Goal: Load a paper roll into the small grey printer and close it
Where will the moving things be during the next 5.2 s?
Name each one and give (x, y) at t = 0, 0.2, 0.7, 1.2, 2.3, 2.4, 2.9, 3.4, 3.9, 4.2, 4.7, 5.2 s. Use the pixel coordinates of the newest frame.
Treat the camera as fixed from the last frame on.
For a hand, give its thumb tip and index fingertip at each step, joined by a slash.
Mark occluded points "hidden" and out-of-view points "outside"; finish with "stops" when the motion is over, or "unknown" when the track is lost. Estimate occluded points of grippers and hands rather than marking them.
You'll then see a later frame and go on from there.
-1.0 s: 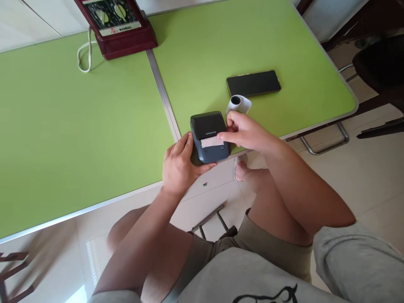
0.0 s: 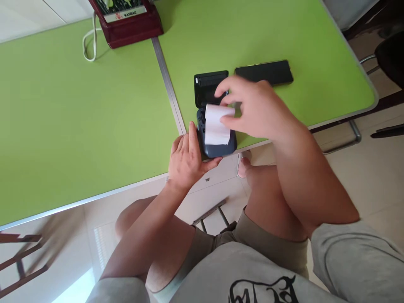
white paper roll with narrow core: (219, 118) (296, 61) (277, 96) (265, 86) stops
white paper roll with wide black core: (244, 96) (244, 96) (244, 96) (244, 96) (237, 102) (238, 101) (241, 98) (224, 109) (217, 109) (213, 118) (216, 128) (218, 130)
left hand: (223, 158)/(192, 123) (226, 158)/(194, 123) (225, 158)/(197, 123) (222, 157)/(197, 125) (216, 157)/(199, 127) (216, 157)/(199, 127) (217, 157)/(198, 127) (219, 156)/(198, 127) (218, 156)/(199, 127) (219, 157)/(198, 128) (214, 157)/(214, 134) (215, 157)/(216, 138)
right hand: (225, 119)/(216, 99) (292, 60)/(279, 63) (259, 100)/(269, 99) (256, 96)/(265, 81) (232, 109)/(231, 95) (232, 109)/(233, 92) (242, 98)/(243, 90) (228, 114)/(227, 107) (220, 116)/(221, 113) (221, 117)/(220, 118) (224, 131)/(225, 132) unknown

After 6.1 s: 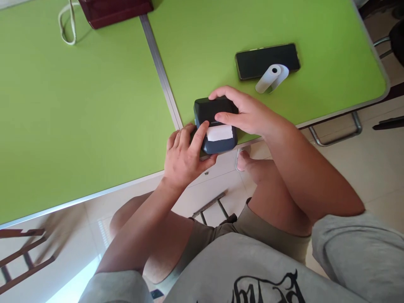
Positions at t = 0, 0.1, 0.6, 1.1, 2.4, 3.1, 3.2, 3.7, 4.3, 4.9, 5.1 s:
white paper roll with narrow core: (271, 77) (271, 77) (271, 77) (271, 77) (271, 77) (271, 77) (271, 77) (271, 77) (268, 82) (218, 102) (215, 110)
white paper roll with wide black core: (220, 133) (220, 133) (220, 133) (220, 133) (213, 119) (249, 91) (246, 92) (237, 94) stops
left hand: (213, 153)/(205, 124) (214, 153)/(205, 123) (221, 154)/(196, 120) stops
right hand: (212, 121)/(209, 103) (212, 119)/(209, 103) (227, 99)/(218, 101) (226, 103)/(216, 98) (209, 120)/(210, 113) (238, 99)/(239, 91) (236, 101)/(236, 92) (243, 107)/(241, 82) (254, 89)/(265, 69) (218, 105)/(212, 97) (218, 107)/(215, 108)

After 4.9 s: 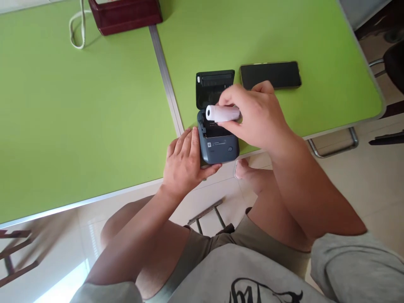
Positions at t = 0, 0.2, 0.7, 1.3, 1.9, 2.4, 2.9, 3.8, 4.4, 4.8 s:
white paper roll with narrow core: (222, 113) (219, 121) (218, 134) (222, 143) (222, 143) (222, 143) (222, 143) (217, 130) (291, 72) (285, 84)
left hand: (225, 166)/(197, 128) (224, 166)/(197, 128) (220, 163)/(213, 139) (216, 161)/(212, 141) (217, 161)/(209, 133) (220, 165)/(201, 126) (219, 165)/(201, 128) (221, 165)/(198, 127) stops
right hand: (222, 116)/(217, 107) (222, 117)/(219, 118) (219, 131)/(224, 138) (241, 113)/(255, 133) (224, 125)/(242, 140) (232, 121)/(242, 140) (228, 134)/(244, 139) (222, 122)/(221, 119) (280, 73)/(275, 66) (267, 89)/(270, 84)

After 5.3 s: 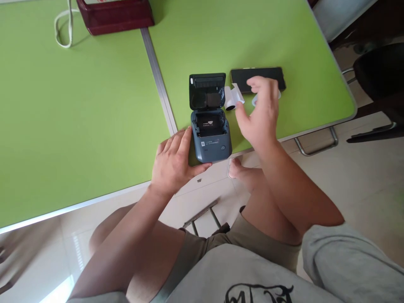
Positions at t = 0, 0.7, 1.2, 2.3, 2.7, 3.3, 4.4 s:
white paper roll with wide black core: (233, 98) (232, 109) (233, 110) (249, 116) (246, 112) (248, 114) (210, 120)
right hand: (246, 102)/(250, 83) (237, 117)/(235, 106) (229, 115)/(234, 106) (249, 115)/(247, 99) (233, 117)/(236, 105) (229, 119)/(240, 103) (210, 123)/(209, 120)

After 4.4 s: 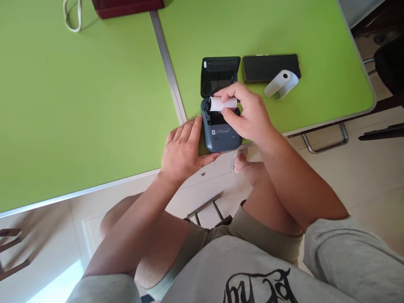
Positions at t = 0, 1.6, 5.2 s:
small grey printer with black lid: (222, 125) (222, 125) (223, 117)
white paper roll with wide black core: (223, 104) (224, 124) (228, 130)
left hand: (223, 154)/(201, 116) (219, 154)/(217, 132) (220, 106)/(192, 124)
right hand: (220, 110)/(219, 106) (244, 88)/(242, 69) (219, 118)/(206, 98)

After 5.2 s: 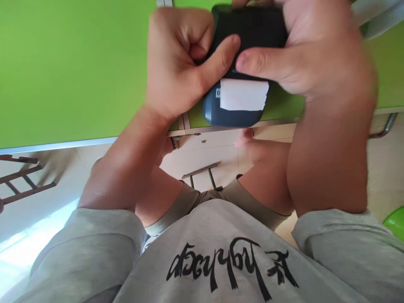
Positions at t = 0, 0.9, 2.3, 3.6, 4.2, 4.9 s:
small grey printer with black lid: (241, 66) (236, 78) (235, 79) (234, 80) (233, 82) (231, 82)
white paper roll with wide black core: (244, 94) (244, 94) (244, 94) (332, 28) (292, 26) (299, 28)
left hand: (242, 36)/(184, 69) (228, 139)/(213, 52) (233, 133)/(207, 61) stops
right hand: (233, 65)/(220, 13) (276, 42)/(266, 36) outside (285, 44)/(282, 45) (275, 49)/(285, 5) unknown

